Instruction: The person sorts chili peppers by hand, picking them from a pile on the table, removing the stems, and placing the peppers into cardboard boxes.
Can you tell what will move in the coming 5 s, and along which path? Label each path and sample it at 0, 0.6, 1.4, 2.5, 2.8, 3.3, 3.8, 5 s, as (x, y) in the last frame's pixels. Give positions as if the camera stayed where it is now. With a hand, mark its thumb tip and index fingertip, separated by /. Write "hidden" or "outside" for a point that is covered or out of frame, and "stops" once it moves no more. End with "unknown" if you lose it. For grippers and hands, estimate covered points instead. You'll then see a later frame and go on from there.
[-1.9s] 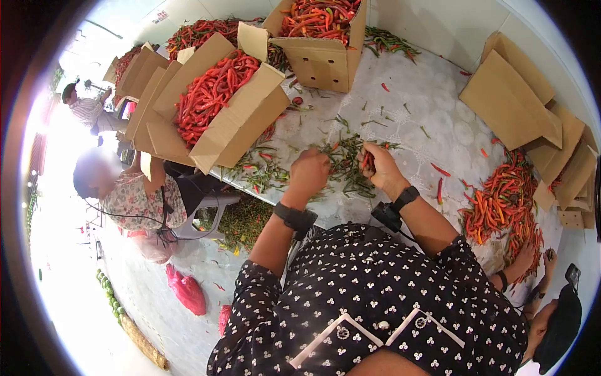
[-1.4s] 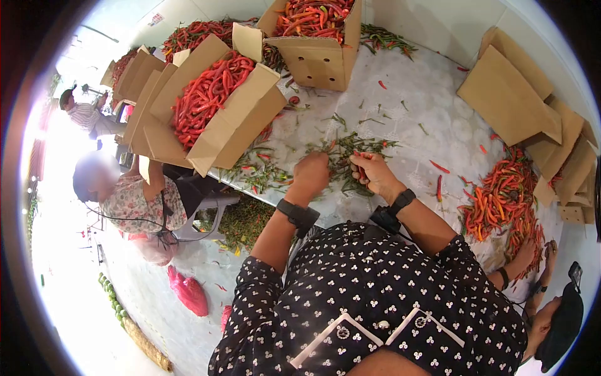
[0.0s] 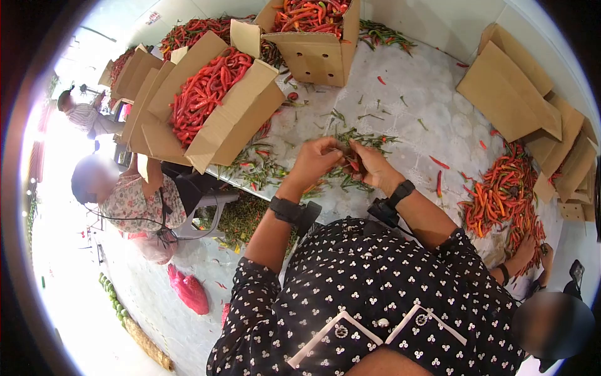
handful of red chili peppers: (354, 164) (364, 160) (362, 166) (355, 163) (366, 163) (357, 167) (353, 150) (363, 159)
left hand: (340, 156)/(342, 154) (336, 155)/(334, 156) (322, 143)/(316, 140) (336, 174)/(334, 153) (282, 175)/(282, 170) (290, 180)/(285, 174) (327, 167)/(322, 167) (292, 149)/(286, 144)
right hand: (351, 141)/(349, 151) (352, 155)/(353, 156) (354, 150)/(354, 155) (344, 165)/(346, 164) (360, 148)/(360, 152) (348, 157)/(348, 160) (338, 155)/(341, 154) (350, 152)/(354, 156)

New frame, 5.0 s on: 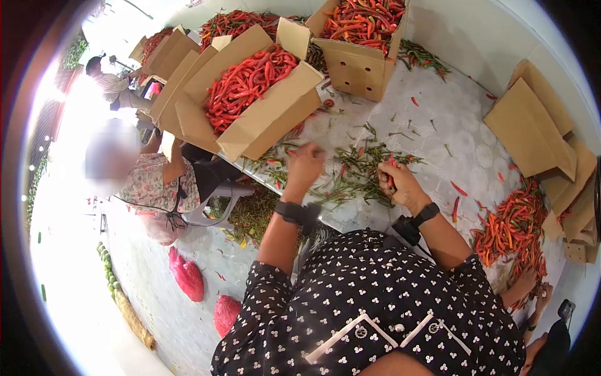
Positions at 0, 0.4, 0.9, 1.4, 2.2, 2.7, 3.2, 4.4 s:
handful of red chili peppers: (391, 175) (386, 180) (383, 170) (391, 166) (384, 172) (397, 153) (392, 7) hidden
pile of green chili stems: (361, 171) (361, 171) (361, 171) (361, 171) (361, 171) (361, 171) (361, 171) (351, 187)
left hand: (324, 154)/(318, 149) (302, 156)/(296, 154) (360, 175)/(357, 172) (329, 159)/(322, 163) (355, 169)/(352, 164) (357, 160)/(352, 160) (345, 170)/(341, 169) (330, 189)/(330, 175)
right hand: (380, 166)/(383, 171) (380, 168)/(380, 174) (372, 163)/(374, 164) (387, 153)/(386, 159) (385, 151)/(374, 159) (393, 144)/(392, 147) outside (362, 191)/(362, 173)

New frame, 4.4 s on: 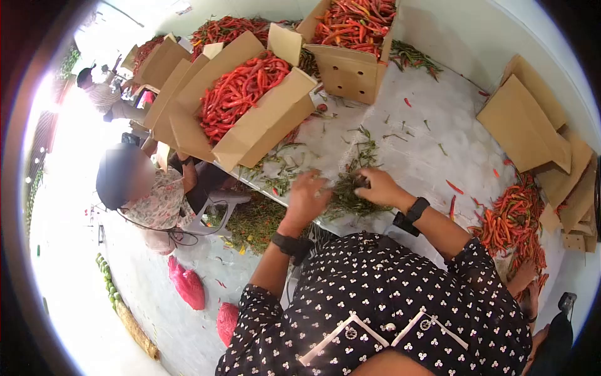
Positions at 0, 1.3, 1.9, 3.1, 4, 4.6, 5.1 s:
pile of green chili stems: (347, 191) (324, 188) stops
small bunch of chilies and stems: (361, 181) (339, 154) (369, 150) (354, 148) (375, 113) (372, 30) hidden
green chili pepper: hidden hidden hidden hidden (336, 140) (344, 151) (344, 136)
left hand: (327, 194)/(327, 180) (322, 163)/(317, 162) (322, 113)/(324, 109) (341, 146)/(345, 144) (332, 139)/(330, 141) (336, 143)/(335, 149) (340, 125)/(337, 135)
right hand: (359, 194)/(358, 176) (336, 145)/(336, 152) (375, 138)/(366, 142) (357, 151)/(355, 147) (374, 114)/(371, 115) (383, 12)/(372, 16) (344, 143)/(345, 144)

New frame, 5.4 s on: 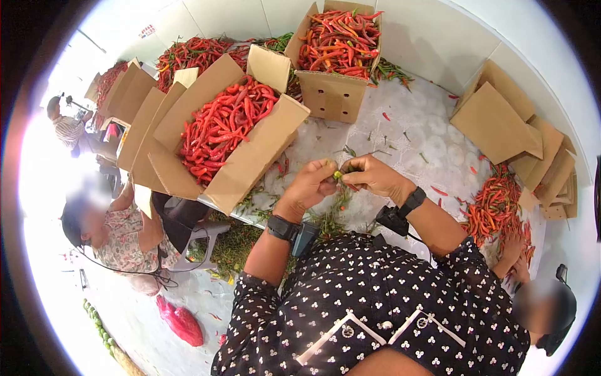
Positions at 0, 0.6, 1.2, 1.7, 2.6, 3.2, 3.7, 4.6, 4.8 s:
green chili pepper: (338, 175) (390, 152) hidden hidden hidden hidden hidden hidden hidden
thin red chili pepper: hidden (312, 189) (331, 182) (330, 205) hidden hidden hidden hidden hidden
few small red chili peppers: hidden hidden hidden hidden (349, 188) (349, 182) (358, 170) (354, 166) (355, 164)
short red chili pepper: (285, 166) (285, 166) (285, 166) (285, 166) (315, 175) (338, 181) (339, 177) (344, 162) (346, 160)
left hand: (333, 162)/(335, 172) (309, 207)/(307, 200) (329, 186)/(329, 188) (328, 191)/(333, 195) (295, 170)/(286, 165) (338, 188)/(342, 188) (338, 186)/(340, 187) (343, 170)/(345, 170) (342, 169)/(345, 166)
right hand: (343, 178)/(341, 180) (390, 142)/(386, 143) (339, 180)/(337, 183) (345, 183)/(347, 191) (348, 189)/(346, 190) (348, 174)/(349, 177) (351, 173)/(359, 166) (350, 169)/(349, 167) (353, 168)/(348, 165)

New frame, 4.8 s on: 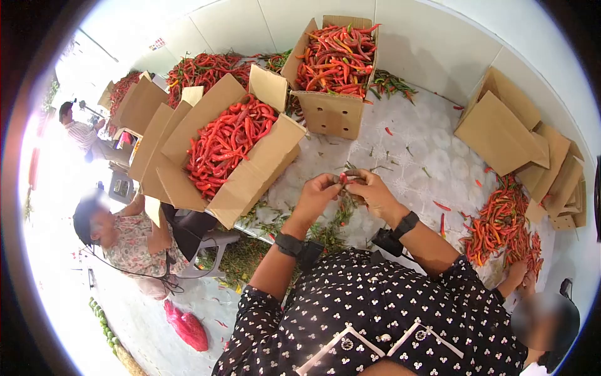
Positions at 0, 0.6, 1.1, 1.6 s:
few small red chili peppers: (351, 181) (357, 180) (357, 191) (375, 171)
right hand: (349, 185)/(345, 182) (354, 184)/(353, 179) (355, 181)/(349, 176) (378, 159)/(371, 162)

